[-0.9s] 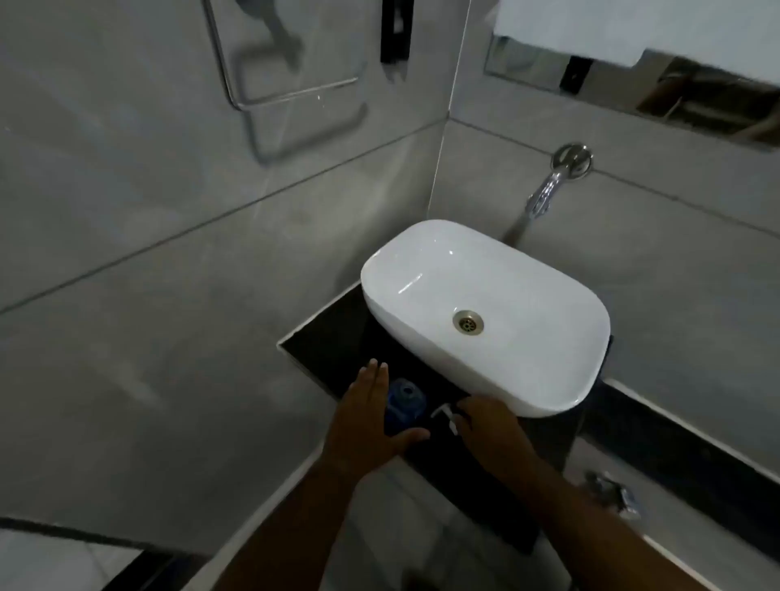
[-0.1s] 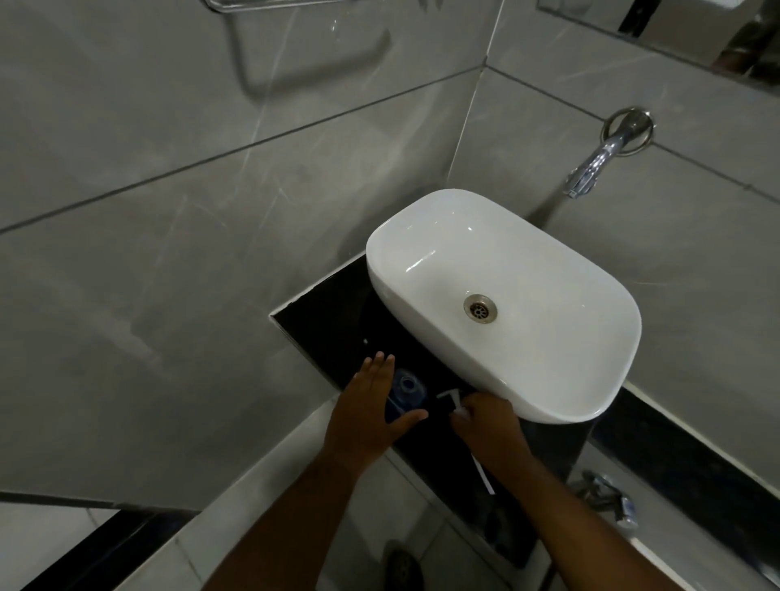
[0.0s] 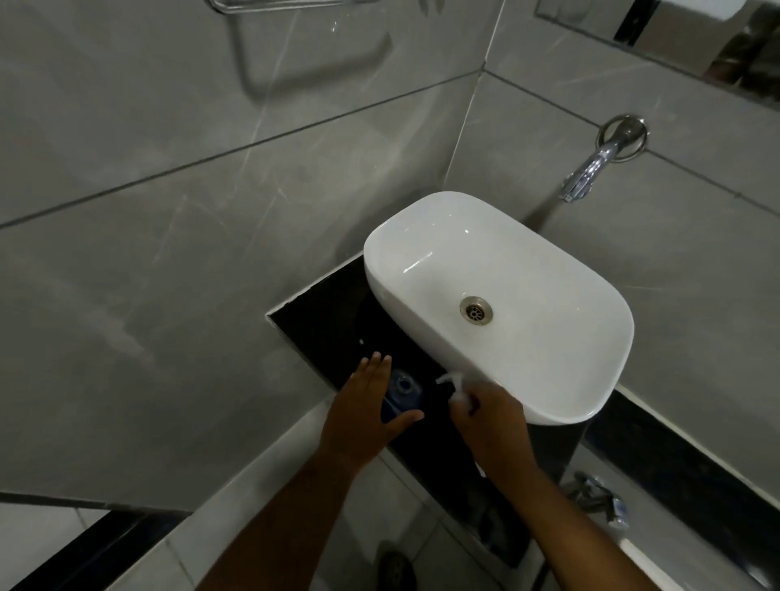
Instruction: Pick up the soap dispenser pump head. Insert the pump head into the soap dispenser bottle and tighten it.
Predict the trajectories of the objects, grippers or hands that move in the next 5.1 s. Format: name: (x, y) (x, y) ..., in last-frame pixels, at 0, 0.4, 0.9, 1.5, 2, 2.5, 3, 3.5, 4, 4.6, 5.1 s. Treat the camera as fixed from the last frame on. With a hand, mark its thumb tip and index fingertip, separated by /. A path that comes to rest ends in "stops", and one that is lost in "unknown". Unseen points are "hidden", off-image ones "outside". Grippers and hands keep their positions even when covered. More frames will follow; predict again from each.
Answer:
white soap pump head: (458, 392) (459, 320) (424, 366) (399, 376) (403, 372) (403, 377) (404, 377) (409, 368) (404, 377) stops
right hand: (461, 399)/(469, 418) (449, 326)/(458, 310) (414, 376)/(423, 334) (390, 383)/(400, 374) (390, 389)/(416, 379) (396, 395)/(398, 377) (402, 392)/(409, 383) (390, 379)/(417, 379) (392, 396)/(406, 382) (398, 387)/(407, 383) (398, 390)/(408, 386)

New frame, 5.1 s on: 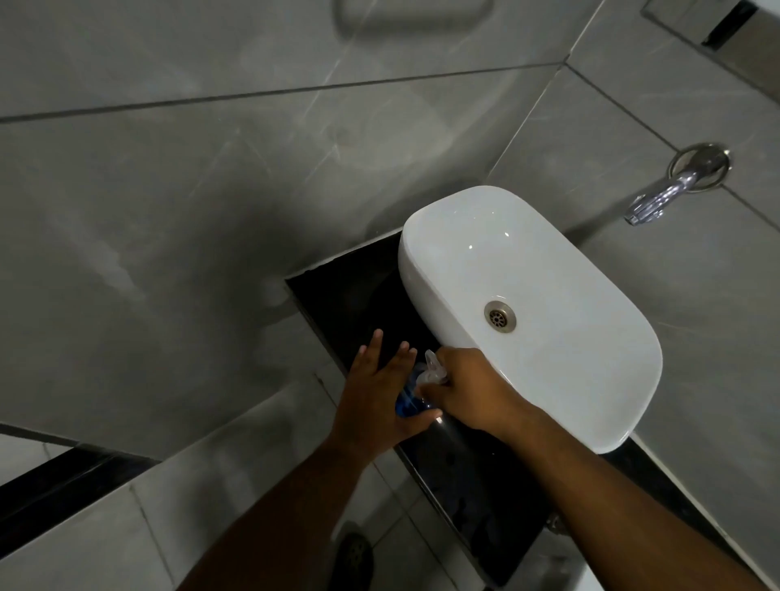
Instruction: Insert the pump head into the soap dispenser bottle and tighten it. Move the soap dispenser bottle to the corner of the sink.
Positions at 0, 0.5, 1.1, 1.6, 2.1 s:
white soap pump head: (431, 372) (436, 369) (434, 379) (437, 376) (386, 311)
blue soap dispenser bottle: (412, 396) (414, 395) (418, 396) (417, 393) (369, 331)
left hand: (437, 409)/(410, 346) (440, 407)/(415, 349) (440, 407)/(415, 348) (427, 430)/(393, 337) (346, 348)/(354, 310)
right hand: (421, 387)/(436, 385) (417, 380)/(436, 379) (443, 385)/(415, 366) (432, 425)/(449, 374) (373, 347)/(380, 331)

